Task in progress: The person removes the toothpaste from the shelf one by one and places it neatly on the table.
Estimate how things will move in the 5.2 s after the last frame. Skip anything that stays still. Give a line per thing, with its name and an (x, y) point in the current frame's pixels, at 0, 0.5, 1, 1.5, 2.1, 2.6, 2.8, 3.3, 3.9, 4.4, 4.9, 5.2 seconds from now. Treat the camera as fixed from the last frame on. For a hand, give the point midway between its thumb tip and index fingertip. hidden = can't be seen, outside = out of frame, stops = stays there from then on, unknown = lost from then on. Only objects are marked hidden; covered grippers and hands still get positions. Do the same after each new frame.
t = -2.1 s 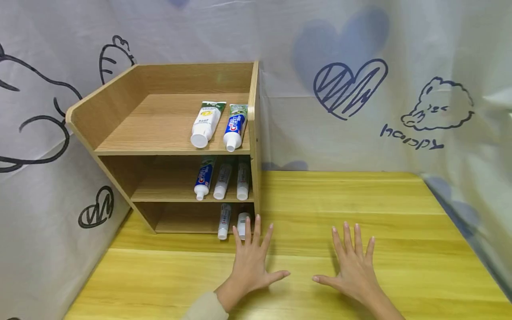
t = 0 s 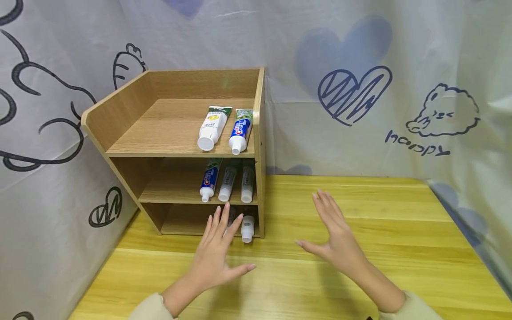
left hand: (246, 233) (221, 212) (187, 179) (154, 148) (113, 126) (89, 111) (91, 110) (104, 112) stops
right hand: (301, 214) (291, 197) (277, 181) (260, 170) (243, 154) (236, 143) (232, 143) (230, 141) (233, 138) stops

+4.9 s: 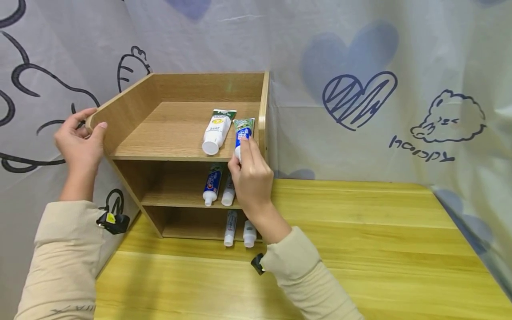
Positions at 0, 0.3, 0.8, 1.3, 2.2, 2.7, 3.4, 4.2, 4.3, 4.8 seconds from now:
blue and green Crest toothpaste tube: (244, 139) (245, 133) (249, 127) (260, 116) (304, 115) (315, 132) (312, 159) (301, 188) (300, 191) (294, 200)
right hand: (239, 146) (241, 143) (251, 136) (265, 127) (310, 130) (318, 145) (314, 170) (303, 195) (302, 197) (294, 203)

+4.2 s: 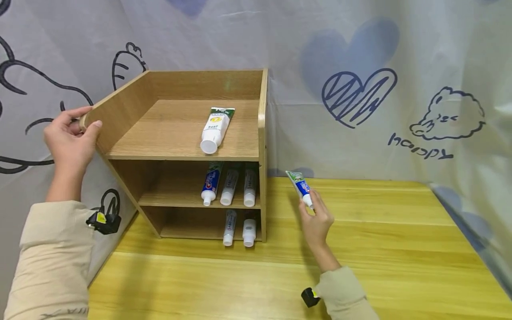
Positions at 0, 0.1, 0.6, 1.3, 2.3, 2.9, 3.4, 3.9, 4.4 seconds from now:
blue and green Crest toothpaste tube: (302, 188) (300, 190) (293, 200) (287, 206) stops
right hand: (303, 193) (301, 195) (294, 202) (284, 208) (278, 216) (282, 200) (284, 185) (270, 178) (245, 168)

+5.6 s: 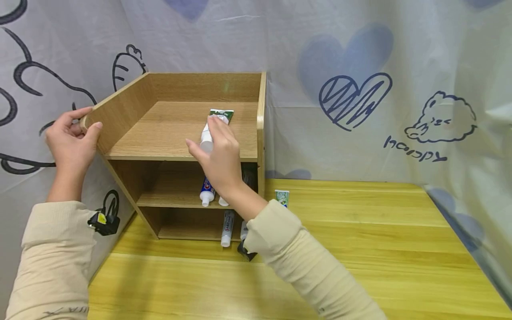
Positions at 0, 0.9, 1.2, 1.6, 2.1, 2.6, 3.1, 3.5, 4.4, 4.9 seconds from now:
white toothpaste tube with green end: (214, 129) (215, 131) (215, 131) (216, 132) (217, 133) (219, 135) (222, 140) (222, 139) (230, 118) (246, 110)
right hand: (200, 130) (201, 138) (210, 137) (212, 137) (215, 138) (220, 140) (224, 143) (225, 145) (237, 133) (252, 126)

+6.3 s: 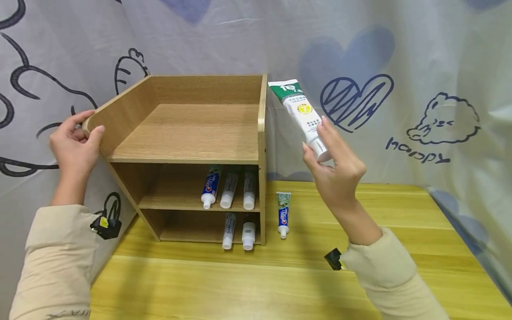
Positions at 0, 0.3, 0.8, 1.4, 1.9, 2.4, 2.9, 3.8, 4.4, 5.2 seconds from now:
white toothpaste tube with green end: (304, 118) (311, 126) (314, 145) (317, 169) (317, 187) (317, 204) (314, 212) (308, 213) stops
right hand: (308, 136) (313, 145) (316, 162) (316, 184) (316, 198) (315, 209) (311, 215) (304, 216) (302, 219) (301, 210)

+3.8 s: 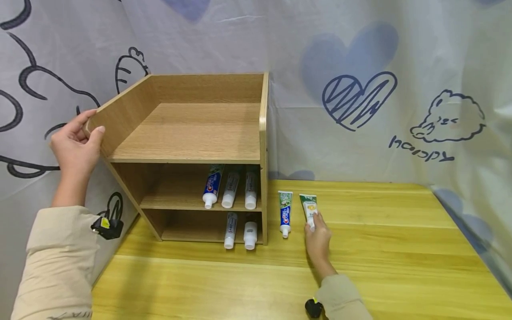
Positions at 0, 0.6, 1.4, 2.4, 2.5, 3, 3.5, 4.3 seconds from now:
right hand: (306, 215) (304, 219) (303, 210) (267, 209) (263, 208) (255, 206) (246, 204) (244, 197)

